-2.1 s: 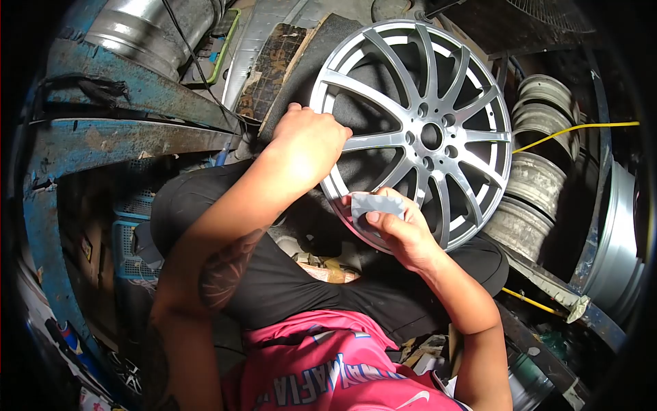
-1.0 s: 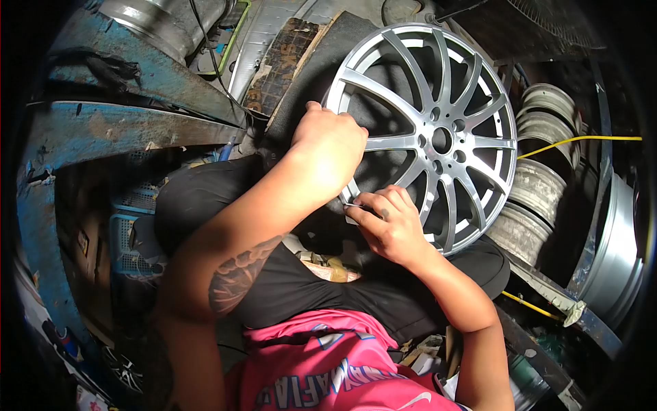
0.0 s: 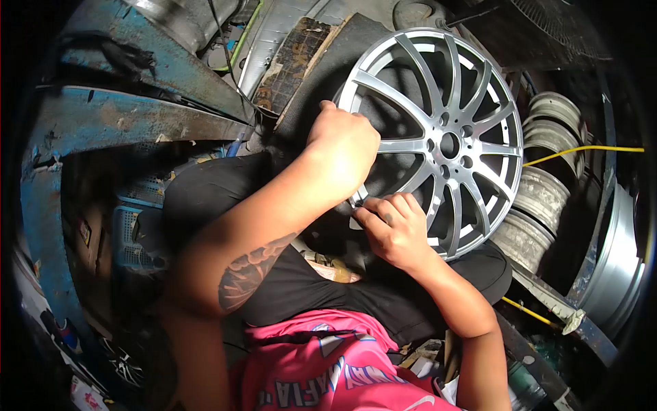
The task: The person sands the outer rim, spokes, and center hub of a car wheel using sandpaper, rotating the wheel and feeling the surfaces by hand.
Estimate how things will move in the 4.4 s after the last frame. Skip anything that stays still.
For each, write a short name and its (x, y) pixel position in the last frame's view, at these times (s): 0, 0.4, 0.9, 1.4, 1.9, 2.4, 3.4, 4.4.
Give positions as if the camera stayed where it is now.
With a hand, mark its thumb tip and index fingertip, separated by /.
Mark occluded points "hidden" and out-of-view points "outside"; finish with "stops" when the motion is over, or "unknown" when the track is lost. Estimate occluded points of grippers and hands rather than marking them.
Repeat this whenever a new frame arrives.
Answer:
silver multi-spoke alloy wheel: (434, 145) (437, 145) (438, 146) (447, 147) (445, 145) (439, 143) stops
small grey sandpaper piece: (356, 218) (362, 221) (355, 219) (402, 192) (384, 217) (365, 215) hidden hidden
left hand: (353, 145)/(360, 140) (353, 148)/(363, 140) (341, 126)/(366, 120) (341, 142)/(387, 75) (330, 161)/(379, 84) (354, 157)/(383, 109) (359, 157)/(379, 120) (361, 157)/(378, 118)
right hand: (368, 226)/(358, 209) (374, 231)/(363, 213) (368, 225)/(359, 209) (405, 203)/(399, 183) (384, 238)/(393, 217) (373, 234)/(365, 218) (371, 240)/(353, 217) (369, 240)/(355, 214)

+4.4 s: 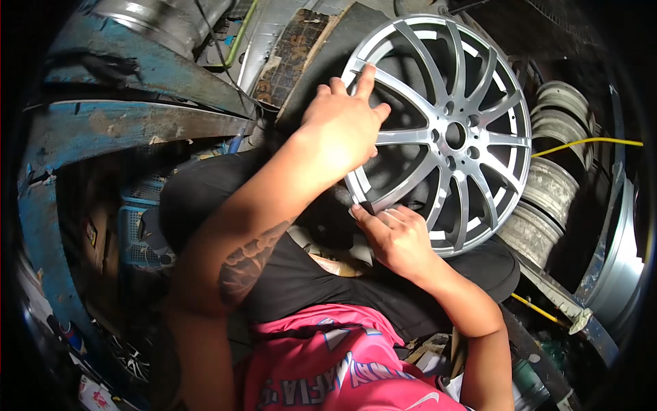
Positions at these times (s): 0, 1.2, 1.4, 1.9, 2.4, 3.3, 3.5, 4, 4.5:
silver multi-spoke alloy wheel: (440, 136) (445, 136) (444, 137) (440, 136) (442, 136) (444, 135) (451, 134) (460, 137) (462, 138)
small grey sandpaper piece: hidden (376, 222) (368, 221) (370, 211) (380, 204) (365, 201) (387, 204) hidden hidden
left hand: (362, 149)/(378, 108) (351, 201)/(412, 144) (351, 170)/(404, 126) (360, 161)/(388, 124) (361, 154)/(391, 121) (362, 153)/(390, 126) (367, 139)/(390, 116) (391, 159)/(400, 123) (396, 177)/(399, 145)
right hand: (372, 235)/(357, 209) (376, 237)/(382, 228) (370, 238)/(364, 221) (367, 228)/(360, 213) (368, 223)/(363, 205) (361, 222)/(354, 205) (383, 223)/(376, 207) (505, 163)/(508, 154) (504, 154)/(516, 140)

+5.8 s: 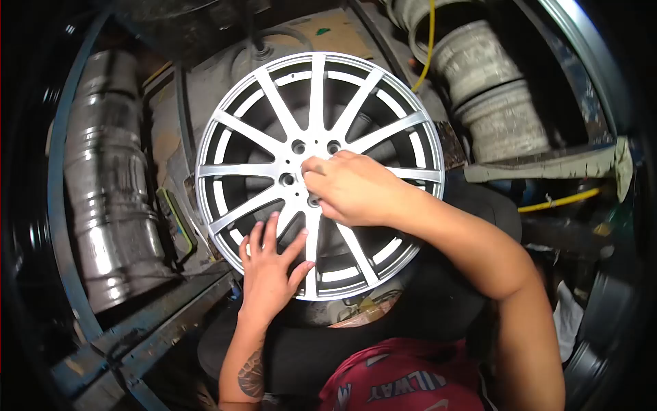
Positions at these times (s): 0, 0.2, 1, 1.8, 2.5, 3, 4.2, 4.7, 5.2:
silver multi-spoke alloy wheel: (318, 175) (324, 172) (296, 189) (299, 184) (301, 186) (299, 186) (305, 177) (300, 182) (300, 182)
small grey sandpaper piece: hidden hidden hidden (314, 257) (301, 252) hidden hidden hidden hidden
left hand: (307, 263)/(303, 235) (281, 245)/(281, 237) (291, 230)/(275, 228) (290, 230)/(275, 222) (289, 230)/(275, 218) (289, 233)/(274, 226) (288, 231)/(274, 216) stops
right hand: (325, 201)/(315, 185) (323, 194)/(318, 185) (324, 252)/(309, 248) (325, 257)/(307, 248) (323, 261)/(300, 253) (328, 259)/(306, 246) (330, 240)/(306, 243) (332, 237)/(310, 238) (327, 245)/(306, 241)

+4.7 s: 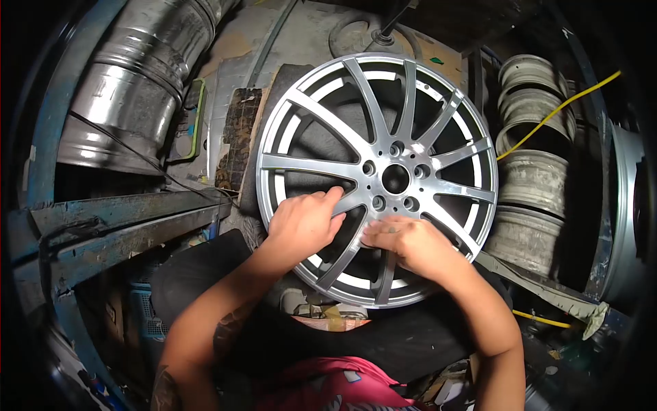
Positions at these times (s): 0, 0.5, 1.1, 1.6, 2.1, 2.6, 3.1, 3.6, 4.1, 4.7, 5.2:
small grey sandpaper piece: hidden hidden (368, 244) (372, 240) (366, 241) (361, 246) (365, 241) (364, 247) (364, 253) (358, 266) (357, 258)
right hand: (388, 249)/(367, 237) (381, 254)/(364, 239) (390, 239)/(369, 223) (394, 247)/(374, 229) (393, 250)/(365, 230) (390, 254)/(360, 232) (389, 250)/(365, 228) (390, 253)/(360, 232) (386, 266)/(361, 243) (386, 274)/(357, 251) (387, 269)/(361, 245)

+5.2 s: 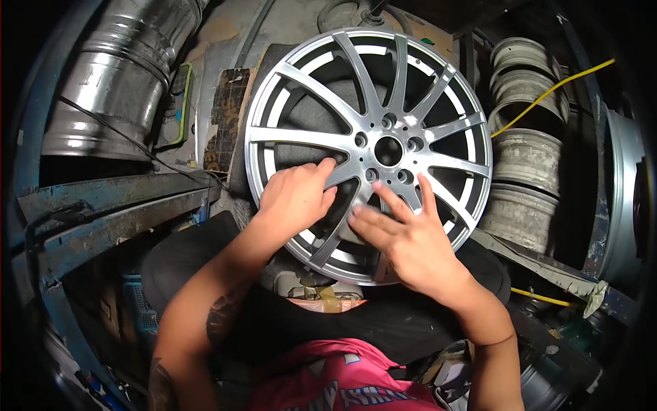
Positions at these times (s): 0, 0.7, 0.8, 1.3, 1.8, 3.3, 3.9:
small grey sandpaper piece: (352, 231) (354, 235) (348, 229) (383, 221) (389, 210) (356, 238) (359, 236)
left hand: (331, 190)/(326, 169) (330, 188)/(328, 166) (330, 194)/(329, 172) (355, 166)/(358, 164) (364, 201)/(362, 199) (324, 192)/(329, 169) (322, 191)/(326, 169)
right hand: (383, 242)/(356, 217) (380, 239)/(351, 216) (379, 241)/(346, 220) (398, 225)/(380, 198) (375, 221)/(364, 208) (377, 258)/(352, 227) (381, 248)/(353, 221)

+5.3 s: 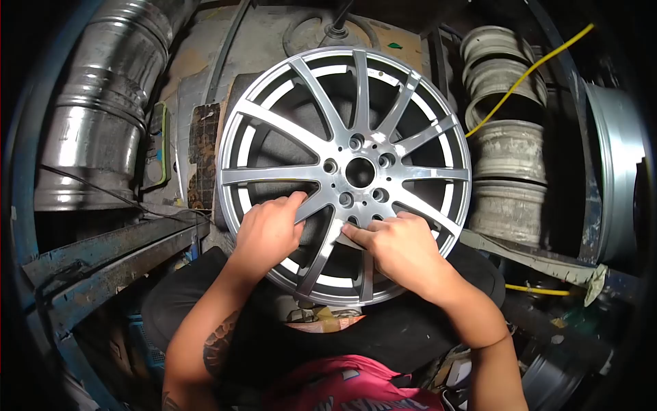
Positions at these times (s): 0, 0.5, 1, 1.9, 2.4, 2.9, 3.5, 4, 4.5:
small grey sandpaper piece: (351, 239) (344, 232) (344, 229) (352, 227) (350, 232) (347, 237) (346, 241) (335, 248) (337, 254)
right hand: (370, 248)/(346, 224) (361, 240)/(336, 218) (365, 238)/(340, 221) (372, 237)/(341, 217) (373, 236)/(344, 224) (368, 241)/(338, 227) (371, 243)/(339, 229) (364, 255)/(332, 231) (363, 264)/(331, 241)

